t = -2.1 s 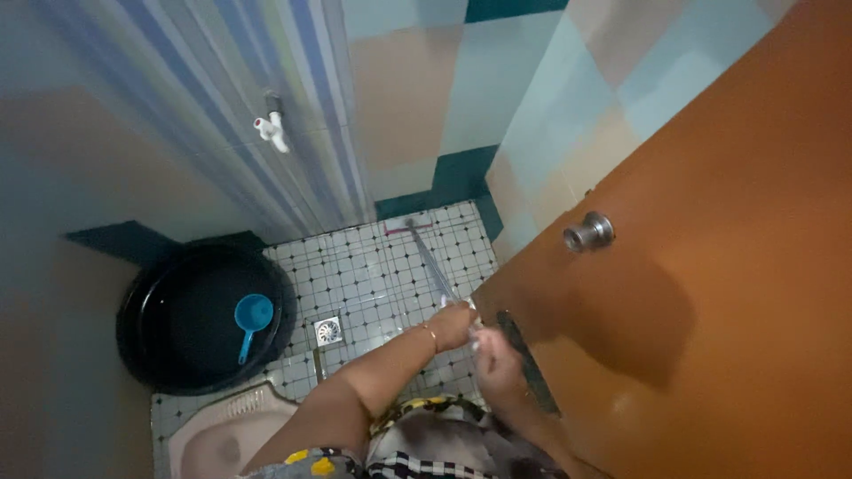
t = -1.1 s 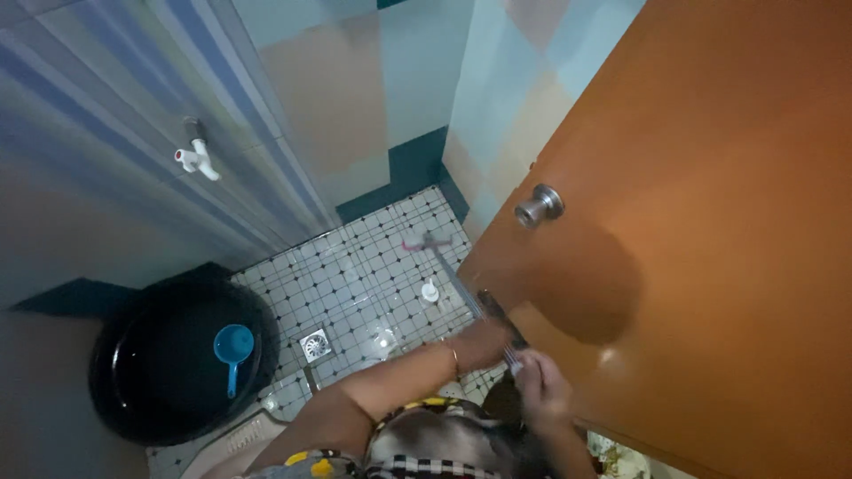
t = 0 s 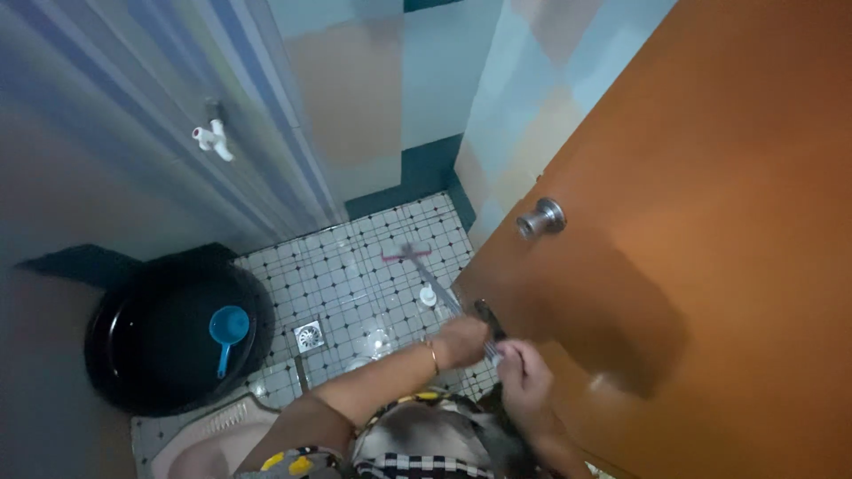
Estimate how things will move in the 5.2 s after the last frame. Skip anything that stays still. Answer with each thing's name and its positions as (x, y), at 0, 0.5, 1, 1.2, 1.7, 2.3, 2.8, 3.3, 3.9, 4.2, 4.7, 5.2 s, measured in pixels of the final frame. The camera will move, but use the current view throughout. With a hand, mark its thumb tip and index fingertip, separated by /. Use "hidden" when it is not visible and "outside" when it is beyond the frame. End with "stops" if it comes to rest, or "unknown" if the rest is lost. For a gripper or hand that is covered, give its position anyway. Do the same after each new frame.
long-handled floor brush with pink squeegee head: (439, 291) (422, 284) (378, 280) (385, 295) (364, 308) (321, 289) (326, 335) (280, 317) (248, 305) (242, 301) (242, 288) (325, 299)
left hand: (479, 349)/(476, 348) (467, 343)/(460, 338) (436, 334)/(428, 325) (445, 347)/(434, 345) (423, 351)/(423, 345) (389, 338)/(383, 325) (397, 372)/(394, 368) (361, 347)/(355, 338) (331, 331)/(327, 325) (331, 319)/(325, 316) (326, 313)/(321, 303) (403, 310)/(398, 308)
right hand: (509, 351)/(502, 347) (488, 341)/(481, 335) (435, 333)/(433, 335) (449, 342)/(449, 347) (432, 347)/(431, 354) (379, 347)/(377, 348) (409, 369)/(407, 376) (348, 354)/(350, 357) (312, 339)/(316, 341) (308, 321)/(312, 322) (305, 313)/(308, 317) (394, 299)/(401, 302)

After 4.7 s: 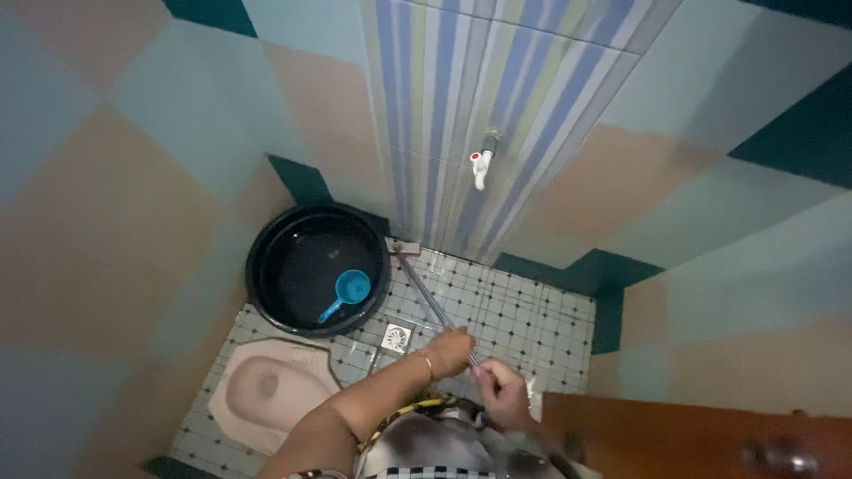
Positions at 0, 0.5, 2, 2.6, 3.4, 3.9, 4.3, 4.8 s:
long-handled floor brush with pink squeegee head: (430, 299) (499, 369) (473, 355) (478, 365) (530, 399) (550, 403) (584, 409) (607, 426)
left hand: (472, 366)/(471, 353) (552, 428)/(544, 420) (517, 424)/(512, 404) (510, 437)/(509, 427) outside/(548, 473) outside outside outside
right hand: (480, 372)/(478, 376) (583, 438)/(584, 442) (526, 446)/(528, 449) (524, 469)/(525, 471) outside outside outside outside

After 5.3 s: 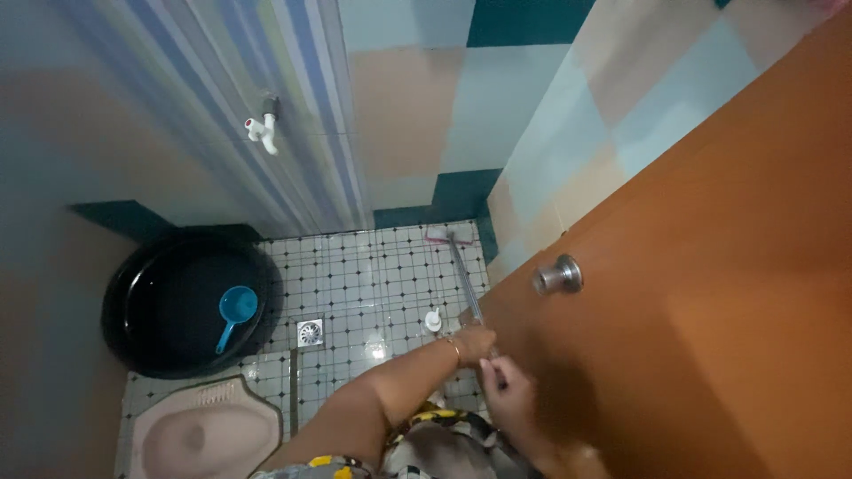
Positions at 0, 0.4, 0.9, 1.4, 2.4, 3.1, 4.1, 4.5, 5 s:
long-handled floor brush with pink squeegee head: (467, 286) (468, 299) (420, 297) (390, 320) (320, 343) (280, 335) (294, 331) (291, 298) (341, 320)
left hand: (489, 357)/(484, 351) (493, 377)/(488, 366) (463, 359)/(456, 352) (446, 374)/(439, 368) (386, 382)/(384, 376) (354, 372)/(352, 365) (363, 366)/(361, 356) (358, 344)/(351, 333) (408, 366)/(404, 360)
right hand: (483, 363)/(488, 369) (505, 382)/(508, 383) (463, 356)/(469, 361) (445, 382)/(452, 388) (382, 397)/(388, 400) (336, 392)/(346, 396) (329, 373)/(339, 378) (320, 354)/(328, 357) (374, 371)/(384, 378)

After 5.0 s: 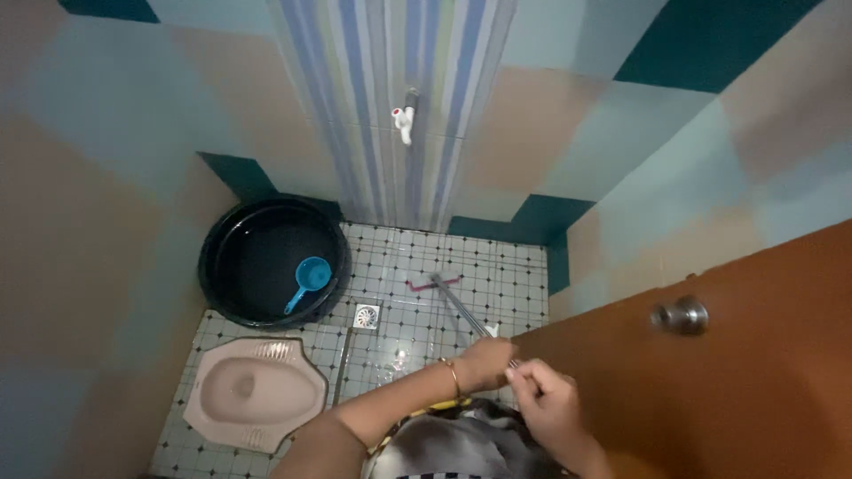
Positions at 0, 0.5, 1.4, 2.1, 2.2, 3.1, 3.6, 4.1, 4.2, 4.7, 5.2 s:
long-handled floor brush with pink squeegee head: (466, 314) (482, 303) (568, 329) (589, 307) (586, 312) (508, 312) (444, 298) (424, 325) (413, 317) (382, 290) (379, 302)
left hand: (515, 376)/(508, 369) (517, 373)/(511, 362) (580, 402)/(575, 394) (588, 384)/(593, 373) (590, 391)/(592, 380) (546, 381)/(535, 373) (486, 356)/(482, 345) (478, 384)/(474, 374) (474, 378)/(473, 365) (436, 346)/(432, 333) (438, 356)/(433, 350)
right hand: (511, 371)/(517, 381) (528, 373)/(530, 378) (618, 411)/(619, 414) (607, 384)/(611, 392) (616, 394)/(618, 401) (568, 381)/(573, 389) (491, 361)/(498, 364) (486, 390)/(492, 396) (473, 387)/(477, 390) (427, 353)/(434, 358) (432, 366)/(438, 371)

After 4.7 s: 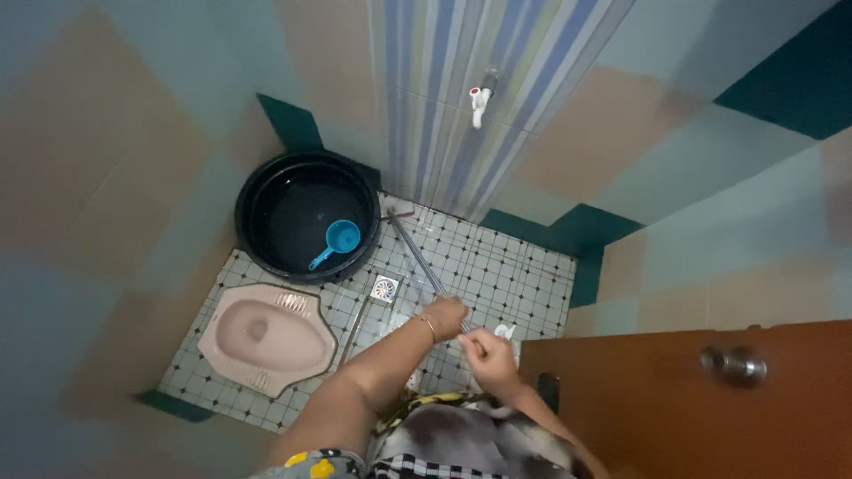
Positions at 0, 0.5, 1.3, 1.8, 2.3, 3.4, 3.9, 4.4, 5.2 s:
long-handled floor brush with pink squeegee head: (423, 265) (420, 278) (450, 299) (464, 281) (523, 336) (589, 321) (627, 393) (651, 335) (576, 314)
left hand: (464, 331)/(462, 318) (466, 343)/(462, 335) (485, 360)/(486, 340) (488, 348)/(489, 328) (536, 398)/(549, 390) (577, 387)/(584, 376) (611, 456)/(606, 449) (628, 408)/(637, 390) (575, 388)/(576, 366)
right hand: (461, 339)/(466, 345) (465, 354)/(470, 360) (488, 376)/(479, 374) (498, 359)/(483, 350) (570, 431)/(557, 421) (610, 409)/(600, 398) outside (673, 429)/(662, 420) (613, 406)/(602, 401)

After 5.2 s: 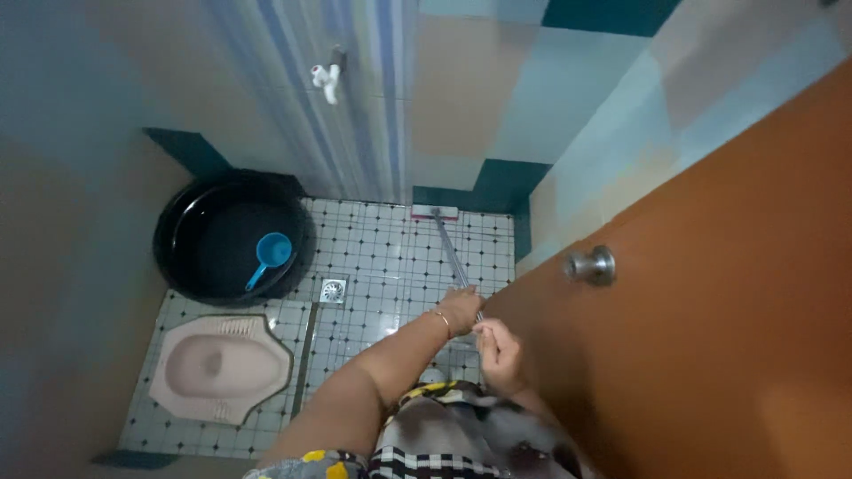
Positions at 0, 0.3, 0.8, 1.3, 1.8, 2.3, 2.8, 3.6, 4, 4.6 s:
long-handled floor brush with pink squeegee head: (453, 259) (435, 300) (377, 278) (350, 290) (316, 265) (334, 298) (311, 254) (339, 270) (391, 312) (381, 316)
left hand: (478, 329)/(478, 309) (471, 365)/(469, 356) (415, 333)/(421, 321) (399, 345)/(401, 330) (365, 313)/(361, 298) (385, 354)/(386, 335) (361, 315)/(358, 298) (387, 326)/(388, 311) (438, 357)/(439, 351) (424, 342)/(422, 338)
right hand: (486, 330)/(477, 329) (497, 377)/(487, 377) (424, 337)/(416, 340) (399, 353)/(391, 353) (343, 319)/(337, 320) (386, 365)/(377, 362) (342, 321)/(334, 319) (387, 334)/(381, 328) (469, 365)/(462, 361) (461, 360)/(458, 364)

